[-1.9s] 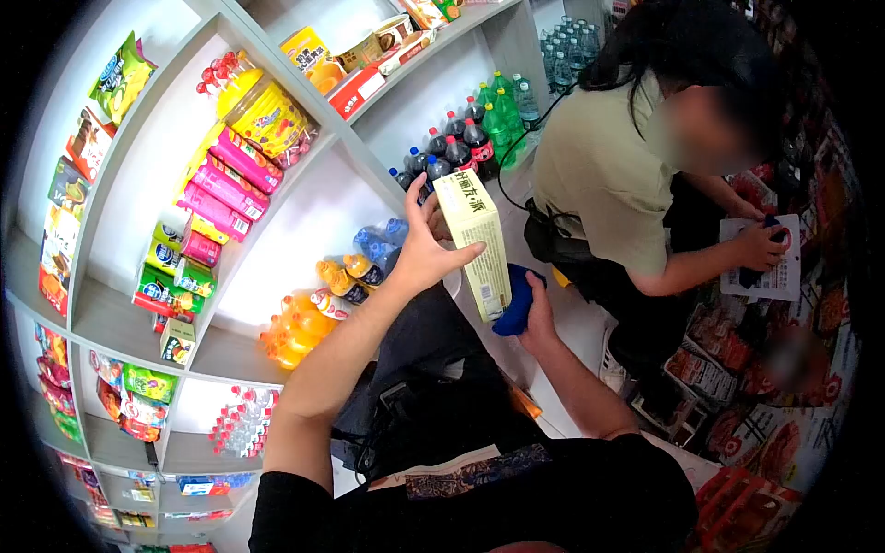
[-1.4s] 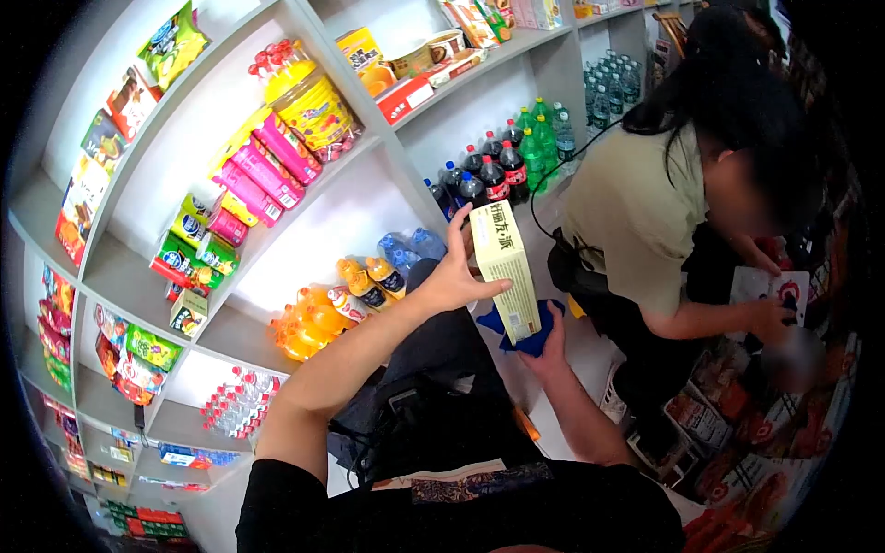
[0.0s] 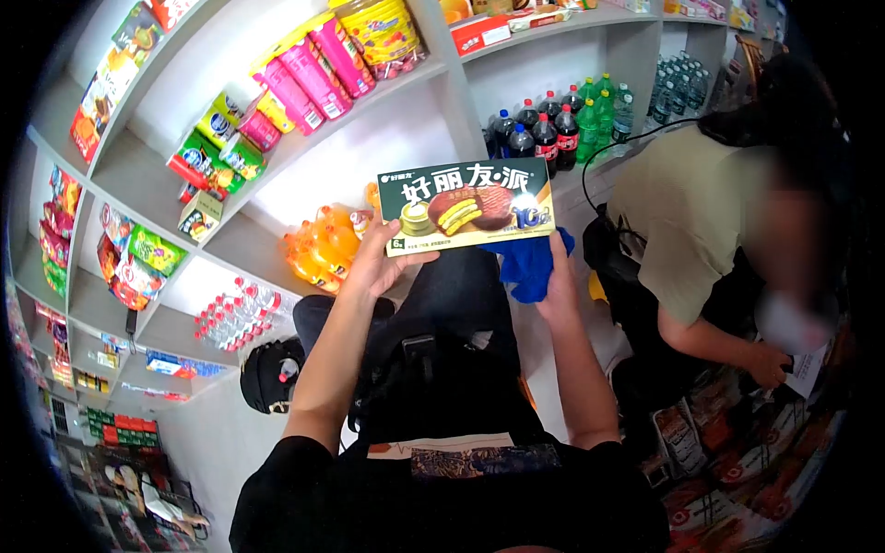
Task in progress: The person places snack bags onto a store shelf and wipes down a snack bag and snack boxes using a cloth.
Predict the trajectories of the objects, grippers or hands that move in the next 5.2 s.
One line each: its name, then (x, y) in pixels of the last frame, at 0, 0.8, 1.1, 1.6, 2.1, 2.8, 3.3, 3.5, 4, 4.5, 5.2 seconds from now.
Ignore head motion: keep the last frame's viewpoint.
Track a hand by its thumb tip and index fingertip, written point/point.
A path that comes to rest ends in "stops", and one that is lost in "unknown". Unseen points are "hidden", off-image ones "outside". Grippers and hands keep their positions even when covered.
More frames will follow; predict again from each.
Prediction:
long green and cream pie box: (466, 206) (425, 229) (451, 239) (401, 239) (392, 244) (363, 228) (370, 240) (366, 236) (325, 223) (314, 219) (312, 220)
blue cloth: (530, 264) (507, 215) (416, 248) (476, 249) (461, 239) (406, 241) (426, 237) (421, 232) (430, 245) stops
left hand: (397, 220)/(408, 204) (380, 249)/(381, 230) (401, 257)/(399, 240) (350, 258)/(363, 251) (336, 260)/(347, 254) (338, 258)/(359, 257) (350, 259)/(364, 261) (343, 254)/(356, 259) (316, 244)/(327, 245) (318, 233)/(328, 237) (319, 233)/(328, 236)
right hand: (553, 234)/(536, 227) (490, 227)/(512, 192) (415, 277)/(402, 229) (471, 216)/(460, 220) (455, 203)/(440, 208) (423, 210)/(399, 213) (446, 209)/(425, 211) (438, 205)/(420, 211) (444, 218)/(430, 227) stops

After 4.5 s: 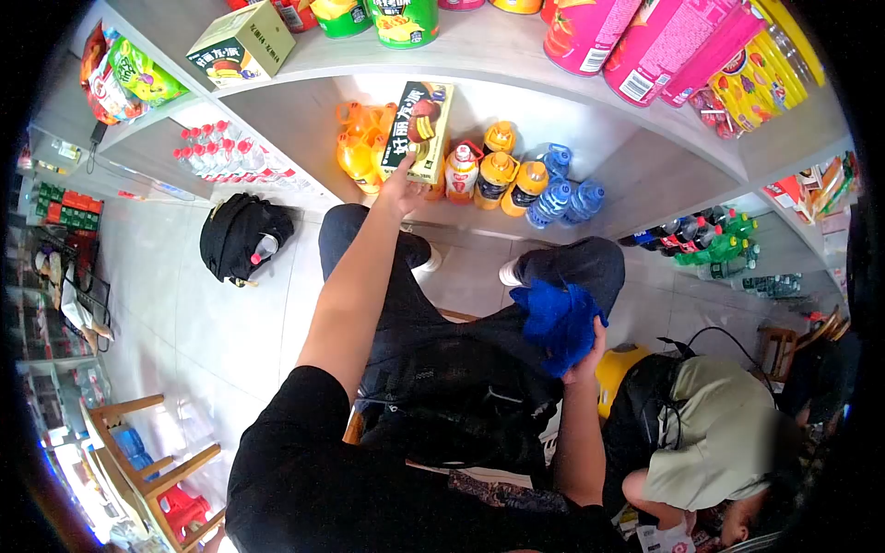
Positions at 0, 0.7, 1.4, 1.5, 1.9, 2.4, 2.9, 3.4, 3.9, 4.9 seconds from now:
long green and cream pie box: (419, 130) (411, 127) (400, 128) stops
short green and cream pie box: (242, 46) (242, 46) (242, 46) (242, 46) (242, 46) (244, 40) (335, 113) (482, 213) (512, 375) (511, 304)
blue cloth: (559, 324) (559, 316) (557, 319) (559, 319) (560, 320) (555, 322) (552, 323) (559, 333) (598, 382) (537, 412)
left hand: (411, 151)/(417, 159) (412, 151)/(417, 157) (399, 155)/(407, 160) (397, 155)/(409, 160) (342, 146)/(333, 153) (268, 50)/(185, 57) (210, 163)/(334, 94) (341, 215)/(528, 217) (446, 482)/(572, 319) (434, 313)/(488, 234)
right hand: (599, 315)/(571, 299) (602, 314)/(573, 296) (600, 313)/(570, 293) (600, 313)/(571, 293) (600, 315)/(574, 294) (599, 317)/(570, 294) (599, 318)/(567, 296) (600, 325)/(570, 301) (623, 386)/(614, 318) (565, 383)/(573, 354)

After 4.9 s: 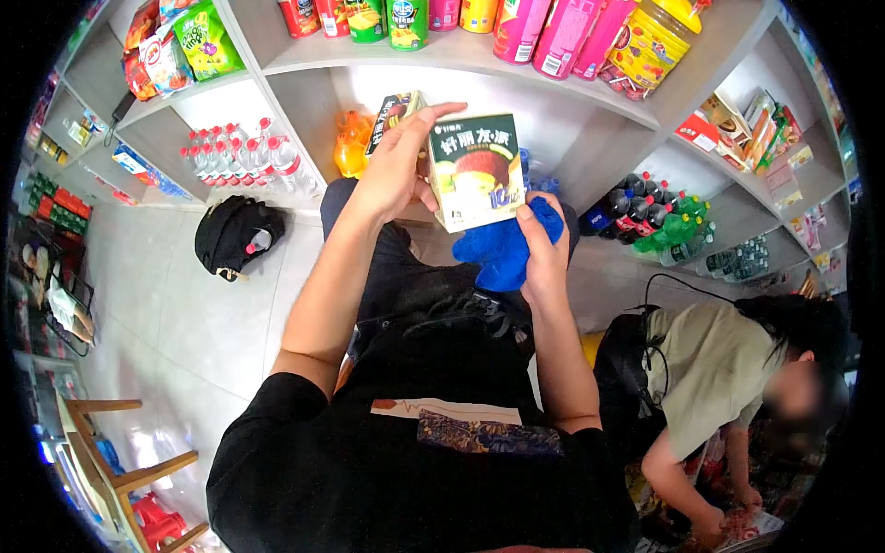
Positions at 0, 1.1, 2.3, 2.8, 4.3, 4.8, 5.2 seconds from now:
short green and cream pie box: (477, 171) (460, 175) (468, 215) (467, 219) (463, 211) (454, 207) (491, 199)
blue cloth: (507, 249) (532, 221) (547, 244) (544, 245) (541, 240) (533, 221) (543, 240)
left hand: (435, 118)/(459, 112) (452, 212)/(481, 168) (467, 181)/(495, 170) (467, 182)/(491, 170) (451, 179)/(477, 169) (473, 212)/(473, 178) (500, 242)/(464, 165)
right hand: (521, 207)/(524, 198) (487, 226)/(533, 172) (503, 261)/(542, 192) (501, 265)/(539, 192) (501, 262)/(539, 187) (509, 237)/(553, 175) (575, 204)/(539, 185)

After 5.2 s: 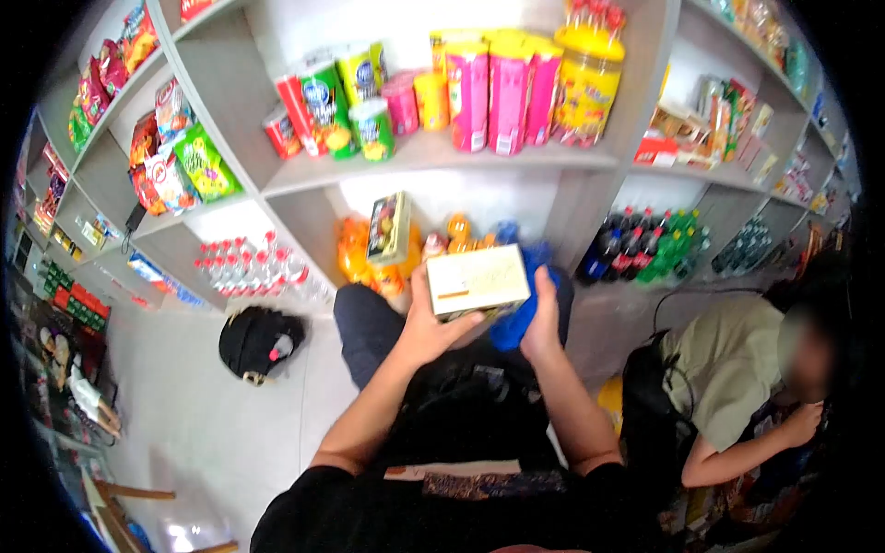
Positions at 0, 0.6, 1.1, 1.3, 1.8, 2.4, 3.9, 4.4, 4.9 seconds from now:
short green and cream pie box: (477, 281) (484, 288) (480, 308) (479, 304) (476, 314) (445, 274) (508, 358) (508, 334) (496, 307)
blue cloth: (523, 307) (537, 301) (534, 311) (539, 302) (531, 320) (478, 321) (529, 340) (547, 304) (542, 299)
left hand: (480, 318)/(438, 260) (482, 326)/(441, 257) (480, 350)/(450, 270) (477, 346)/(441, 268) (473, 353)/(454, 273) (436, 273)/(429, 247) (507, 386)/(503, 326) (489, 333)/(500, 300) (472, 300)/(495, 292)
right hand: (542, 268)/(510, 260) (548, 267)/(512, 240) (552, 276)/(517, 254) (540, 272)/(512, 260) (545, 284)/(518, 268) (485, 311)/(503, 270) (512, 299)/(498, 287) (539, 289)/(526, 287) (555, 267)/(530, 265)

